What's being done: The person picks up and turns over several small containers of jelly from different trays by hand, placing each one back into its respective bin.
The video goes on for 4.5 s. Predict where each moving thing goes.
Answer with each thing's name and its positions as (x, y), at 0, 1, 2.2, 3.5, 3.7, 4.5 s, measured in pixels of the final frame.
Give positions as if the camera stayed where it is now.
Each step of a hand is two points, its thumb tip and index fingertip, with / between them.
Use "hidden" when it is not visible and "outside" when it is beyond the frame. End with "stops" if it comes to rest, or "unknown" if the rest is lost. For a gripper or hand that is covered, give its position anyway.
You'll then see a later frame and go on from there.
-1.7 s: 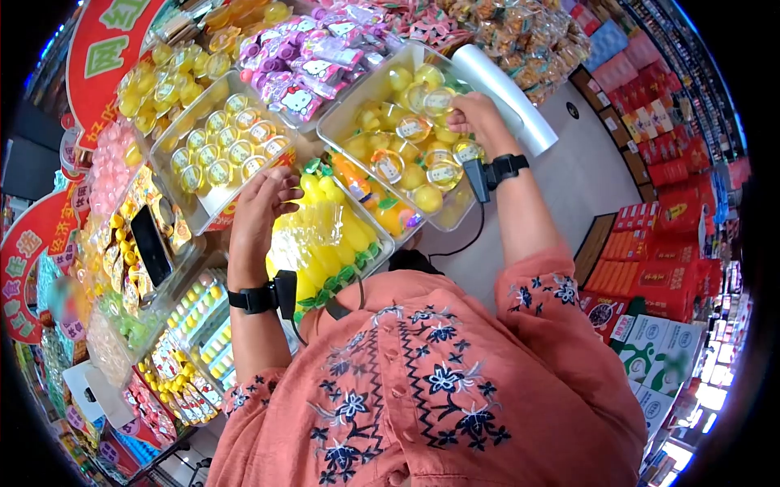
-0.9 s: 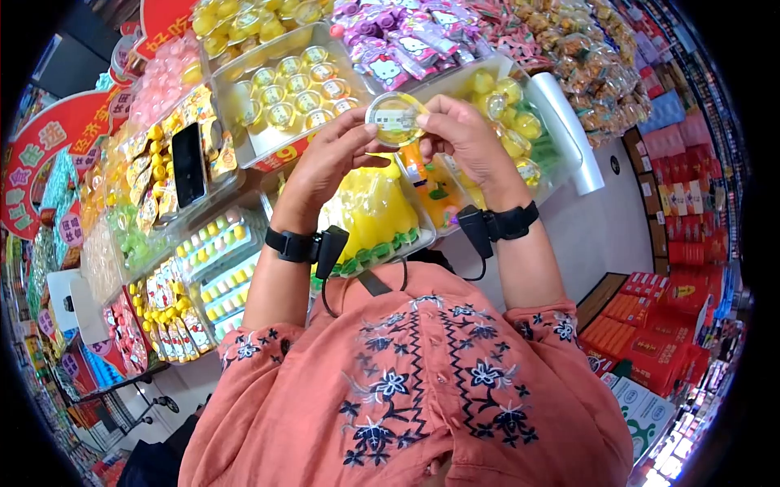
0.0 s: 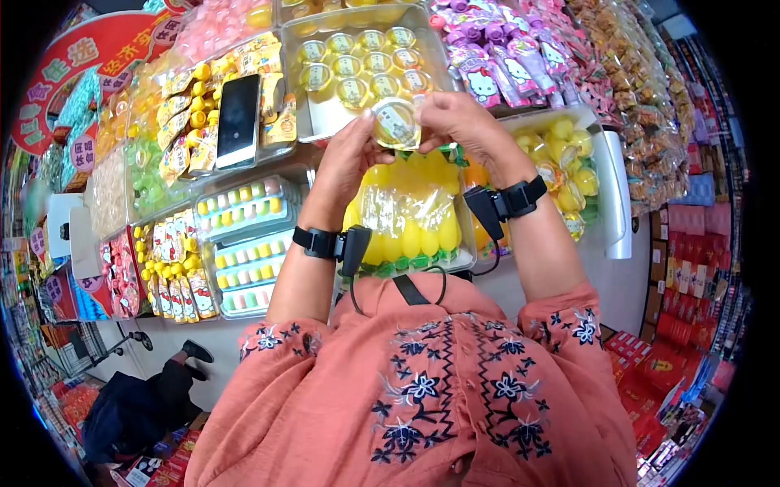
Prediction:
yellow jelly cup: (396, 122) (318, 101) stops
left hand: (366, 112)/(390, 115) (349, 140)/(365, 149) (346, 145)/(361, 151) (503, 148)/(495, 149) (544, 151)/(535, 142) (515, 149)/(508, 147)
right hand: (418, 112)/(421, 120) (330, 99)/(332, 102) (326, 105)/(326, 110) (575, 209)/(566, 197) (588, 222)/(579, 210) (574, 217)/(565, 207)

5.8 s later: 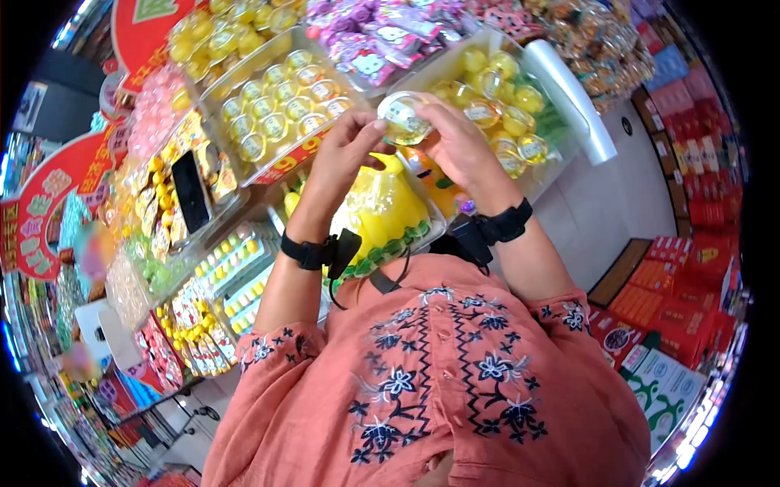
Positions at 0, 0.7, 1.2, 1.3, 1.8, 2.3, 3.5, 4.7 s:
yellow jelly cup: (403, 118) (294, 114) (270, 128) (277, 141) (285, 144) stops
yellow jelly cup: hidden hidden hidden hidden hidden hidden (523, 101) (386, 121)
left hand: (381, 122)/(383, 125) (291, 114)/(296, 106) (269, 137)/(258, 123) (277, 144)/(267, 131) (281, 149)/(272, 153) (279, 148)/(266, 149) (317, 130)/(324, 129) (363, 127)/(369, 107)
right hand: (422, 103)/(402, 97) (299, 114)/(310, 97) (316, 132)/(317, 124) (318, 134)/(318, 126) (326, 138)/(323, 132) (331, 140)/(331, 136) (513, 105)/(525, 95) (388, 147)/(388, 91)

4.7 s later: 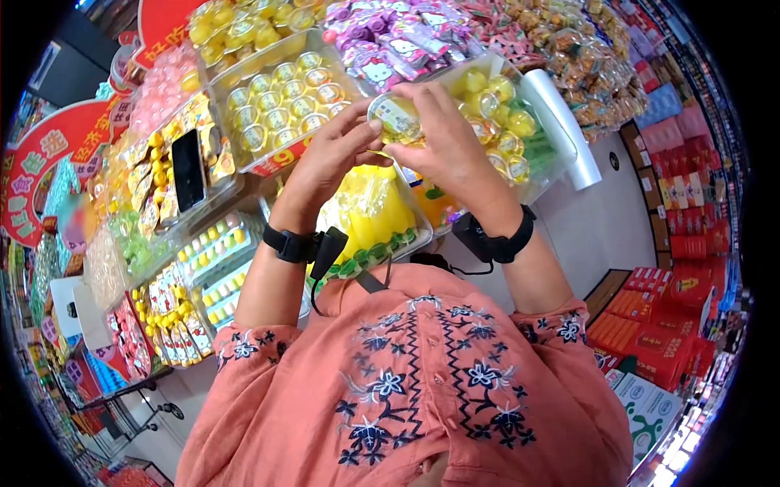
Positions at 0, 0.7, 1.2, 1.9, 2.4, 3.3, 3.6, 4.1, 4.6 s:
yellow jelly cup: (395, 118) (320, 130) (274, 104) (253, 153) stops
left hand: (374, 120)/(378, 106) (296, 132)/(309, 123) (294, 154)/(312, 160) (286, 160)/(304, 163) (286, 162)/(302, 168) (288, 164)/(303, 170) stops
right hand: (394, 141)/(402, 89) (328, 114)/(337, 121) (282, 99)/(289, 103) (260, 141)/(266, 142) (263, 143)/(267, 146) (264, 155)/(277, 145) (262, 157)/(273, 143) (256, 149)/(258, 132) (258, 146)/(254, 133)

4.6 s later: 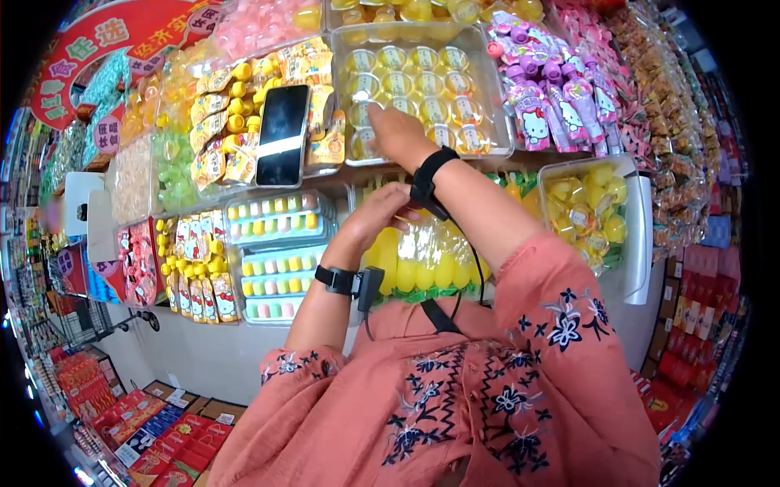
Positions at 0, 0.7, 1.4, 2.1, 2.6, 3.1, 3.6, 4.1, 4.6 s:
yellow jelly cup: hidden hidden hidden hidden hidden hidden (611, 199) (551, 240) (503, 225)
left hand: (409, 188)/(417, 197) (406, 191)/(413, 201) (401, 206)/(405, 216) (487, 220)/(490, 211) (510, 204)/(513, 198) (485, 209)/(486, 199) (477, 203)/(480, 199) (535, 224)/(535, 213) (471, 197)/(500, 199)
right hand: (375, 136)/(375, 118) (361, 151)/(369, 126) (420, 151)/(422, 145) (578, 281)/(569, 272) (669, 266)/(664, 251) (596, 197)/(614, 187) (608, 202)/(629, 193) (559, 247)/(559, 213) (535, 244)/(534, 210)

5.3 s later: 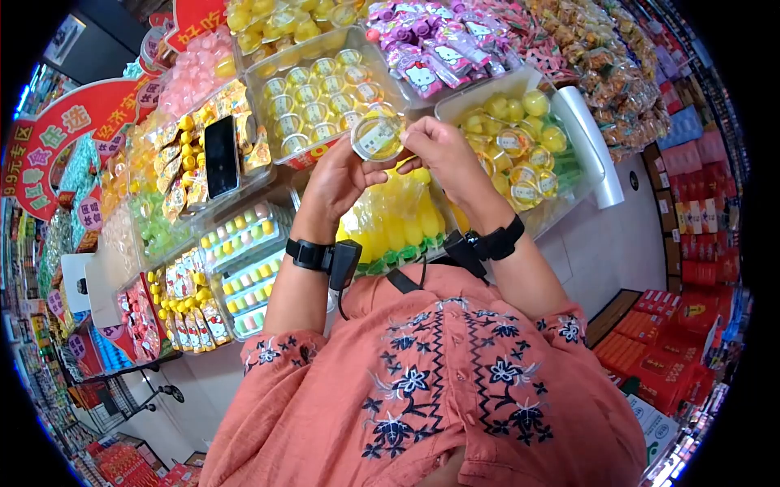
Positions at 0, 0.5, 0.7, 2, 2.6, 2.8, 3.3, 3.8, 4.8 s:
yellow jelly cup: (378, 138) (368, 76) (344, 45) stops
left hand: (355, 129)/(382, 125) (349, 71)/(359, 80) (331, 46)/(335, 51) (331, 24)/(338, 29) (384, 126)/(391, 126) (384, 126)/(391, 127) (377, 128)/(383, 135) (386, 129)/(395, 135) (392, 130)/(400, 136)
right hand: (405, 133)/(404, 141) (420, 87)/(414, 95) (432, 99)/(426, 106) (521, 103)/(512, 101) (537, 96)/(544, 95) (533, 100)/(543, 93) (529, 104)/(543, 94) (542, 104)/(544, 98) (483, 112)/(497, 102)

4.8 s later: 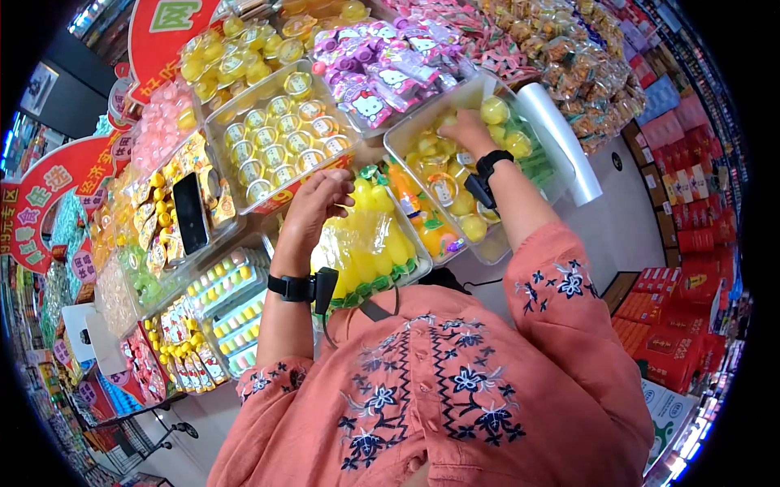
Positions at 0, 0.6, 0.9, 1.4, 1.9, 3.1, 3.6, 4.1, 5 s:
yellow jelly cup: (448, 123) (451, 118) (412, 158) (390, 164) (377, 178) (266, 87) (273, 95) (272, 97) (284, 92)
left hand: (336, 174)/(347, 177) (355, 157)/(368, 157) (377, 161)/(388, 157) (361, 170)/(363, 170) (358, 173)/(362, 165) (257, 89)/(260, 90) (266, 94)/(274, 96) (263, 102)/(269, 102) (290, 106)/(294, 98)
right hand: (440, 129)/(453, 116) (466, 131)/(450, 112) (440, 168)/(415, 148) (421, 155)/(395, 155) (390, 146)/(372, 183) (412, 132)/(390, 156) (426, 139)/(400, 163) (430, 144)/(405, 165) (498, 99)/(495, 101)

